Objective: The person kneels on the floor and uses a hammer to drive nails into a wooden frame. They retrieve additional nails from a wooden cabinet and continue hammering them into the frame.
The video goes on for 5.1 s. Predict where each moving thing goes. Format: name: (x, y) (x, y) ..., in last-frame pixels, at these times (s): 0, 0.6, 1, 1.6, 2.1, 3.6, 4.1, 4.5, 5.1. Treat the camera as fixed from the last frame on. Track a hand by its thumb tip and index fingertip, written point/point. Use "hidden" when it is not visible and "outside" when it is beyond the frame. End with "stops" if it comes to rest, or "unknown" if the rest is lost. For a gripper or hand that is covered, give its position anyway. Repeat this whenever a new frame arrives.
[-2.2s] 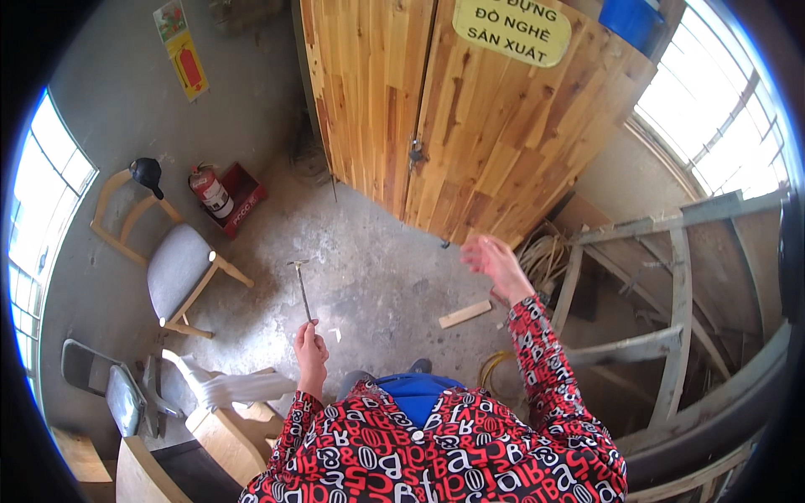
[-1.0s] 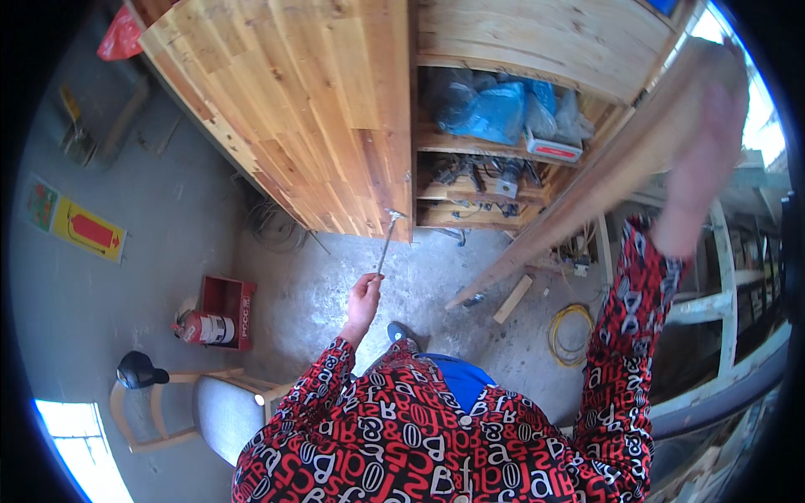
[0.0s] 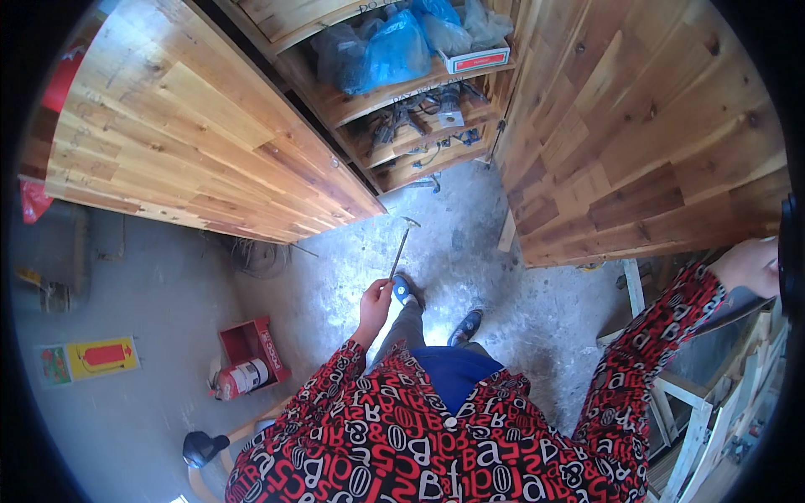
thin metal rod tool with a small head: (400, 251) (376, 235) (414, 251) (420, 218) (383, 221) (378, 225) (385, 219) (381, 228) (386, 222)
wooden cabinet door with yellow sign: (575, 157) (514, 166) stops
left hand: (391, 284)/(394, 283) (368, 260)/(373, 262) (407, 270)/(410, 275) (413, 234)/(416, 237) (381, 236)/(379, 238) stops

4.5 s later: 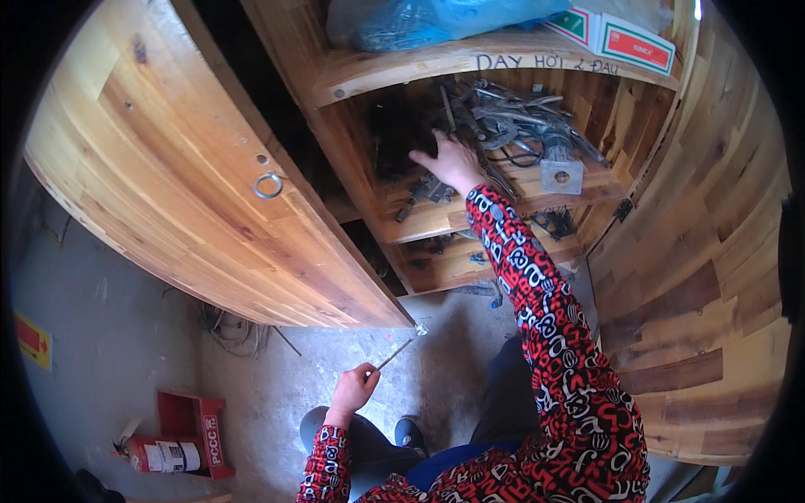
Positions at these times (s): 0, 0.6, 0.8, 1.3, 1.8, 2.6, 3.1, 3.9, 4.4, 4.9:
thin metal rod tool with a small head: (395, 353) (407, 347) (399, 346) (412, 343) (426, 336) (414, 339) (395, 343) (413, 360) (452, 352) (462, 365)
long wooden-handled tool: hidden (487, 102) (509, 112) (552, 172) (576, 191) hidden hidden hidden hidden hidden
trim router with clear square base: (560, 163) (560, 163) (560, 163) (560, 163) (560, 163) (560, 163) (556, 160) (530, 158) stops
left hand: (378, 373)/(374, 372) (385, 373)/(382, 373) (379, 369)/(376, 369) (389, 364)/(386, 363) (406, 352)/(404, 351) (395, 355)/(391, 354) (376, 359)/(371, 358) (393, 368)/(388, 366) (431, 358)/(425, 355) (449, 370)/(447, 371)
right hand: (413, 158)/(435, 130) (482, 99)/(494, 89) (511, 110)/(521, 118) (617, 201)/(610, 199) (622, 245)/(612, 241) (446, 179)/(436, 185) (547, 178)/(590, 161) (479, 291)/(485, 286) (438, 380)/(437, 368) (453, 379)/(454, 372)

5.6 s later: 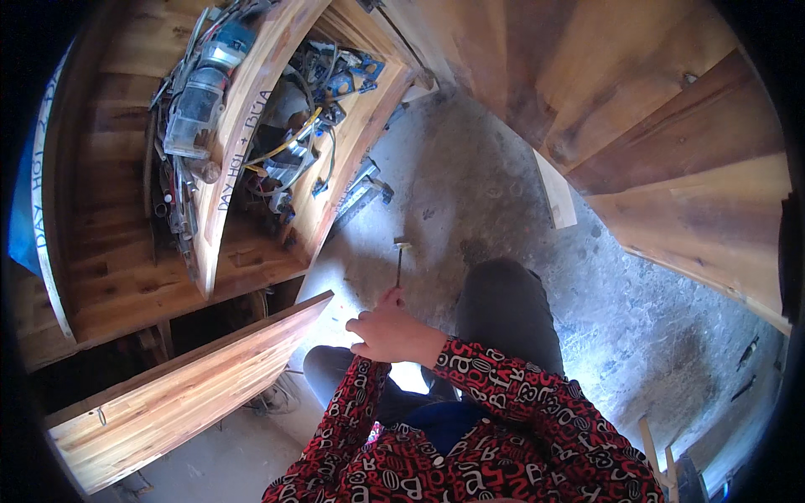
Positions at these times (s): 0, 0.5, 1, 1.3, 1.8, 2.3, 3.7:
thin metal rod tool with a small head: (399, 267) (419, 257) (426, 288) (422, 273) (398, 302) (397, 301) (357, 276)
left hand: (399, 293)/(405, 291) (413, 288)/(418, 285) (427, 298)/(432, 294) (420, 302)/(425, 292) (404, 322)/(411, 320) (400, 320)/(406, 311) (374, 317)/(384, 302)
right hand: (358, 349)/(358, 330) (369, 304)/(369, 288) (374, 268)/(389, 269) (393, 238)/(405, 248) (352, 212)/(355, 196) (180, 225)/(173, 196) (348, 247)/(357, 233)

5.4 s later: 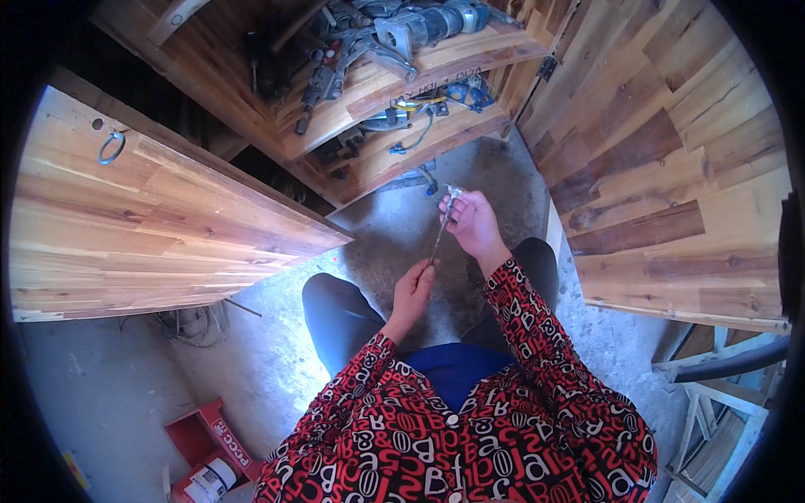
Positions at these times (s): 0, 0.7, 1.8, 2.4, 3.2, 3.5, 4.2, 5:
thin metal rod tool with a small head: (441, 228) (452, 235) (494, 270) (696, 381) hidden hidden (697, 421) (693, 396)
left hand: (432, 271)/(437, 264) (439, 272)/(438, 263) (468, 312)/(482, 319) (686, 418)/(671, 422) unknown
right hand: (463, 192)/(450, 191) (464, 201)/(458, 204) (514, 233)/(500, 251) (713, 357)/(690, 366) (696, 468)/(691, 467) outside (655, 477)/(650, 477) (630, 458)/(626, 461)

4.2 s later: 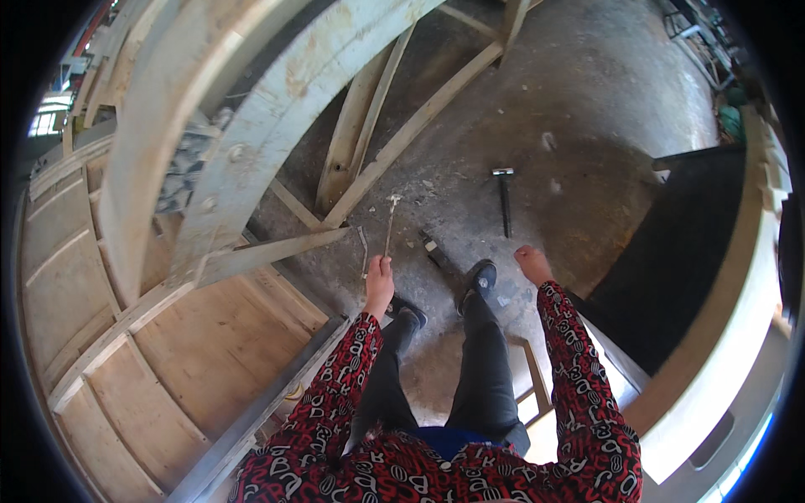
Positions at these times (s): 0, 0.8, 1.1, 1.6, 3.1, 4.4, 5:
thin metal rod tool with a small head: (390, 228) (372, 175) (374, 183) (383, 171) (381, 174) (378, 176) (375, 180)
black-handled hammer: (504, 197) (514, 180) (474, 170) (395, 153) (400, 149) (390, 157) (385, 157)
left hand: (385, 257)/(386, 259) (379, 191)/(377, 191) (381, 197)/(388, 196) (395, 186)/(401, 186) (394, 189)/(400, 189) (391, 191)/(397, 190) (388, 194)/(394, 192)
right hand: (515, 251)/(518, 252) (509, 195)/(515, 196) (470, 178)/(474, 174) (400, 168)/(402, 154) (400, 163)/(408, 156) (395, 168)/(404, 160) (388, 173)/(396, 162)

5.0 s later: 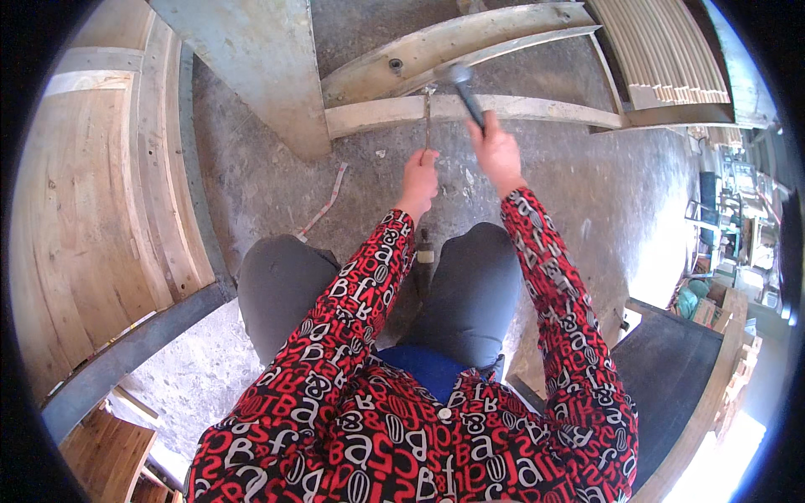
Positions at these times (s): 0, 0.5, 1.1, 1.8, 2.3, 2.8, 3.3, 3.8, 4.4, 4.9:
thin metal rod tool with a small head: (428, 121) (438, 121) (432, 121) (436, 121) (428, 121) (434, 127) (445, 135) (448, 134) (435, 128) (445, 133)
black-handled hammer: (470, 103) (470, 113) (492, 102) (496, 107) (472, 119) (473, 82) (506, 109) (481, 132) (503, 112) (490, 178)
left hand: (431, 151)/(439, 155) (439, 148)/(448, 151) (430, 148)/(440, 153) (439, 147)/(443, 154) (428, 150)/(433, 158) (433, 157)/(438, 166) (443, 166)/(446, 174) (443, 166)/(447, 176) (431, 159)/(437, 167) (439, 164)/(444, 172)
right hand: (468, 123)/(484, 121) (467, 126)/(480, 133) (479, 116)/(484, 132) (492, 122)/(497, 141) (470, 131)/(481, 140) (471, 101)/(480, 114) (495, 124)/(498, 132) (482, 145)/(493, 157) (495, 127)/(500, 142) (489, 190)/(500, 201)

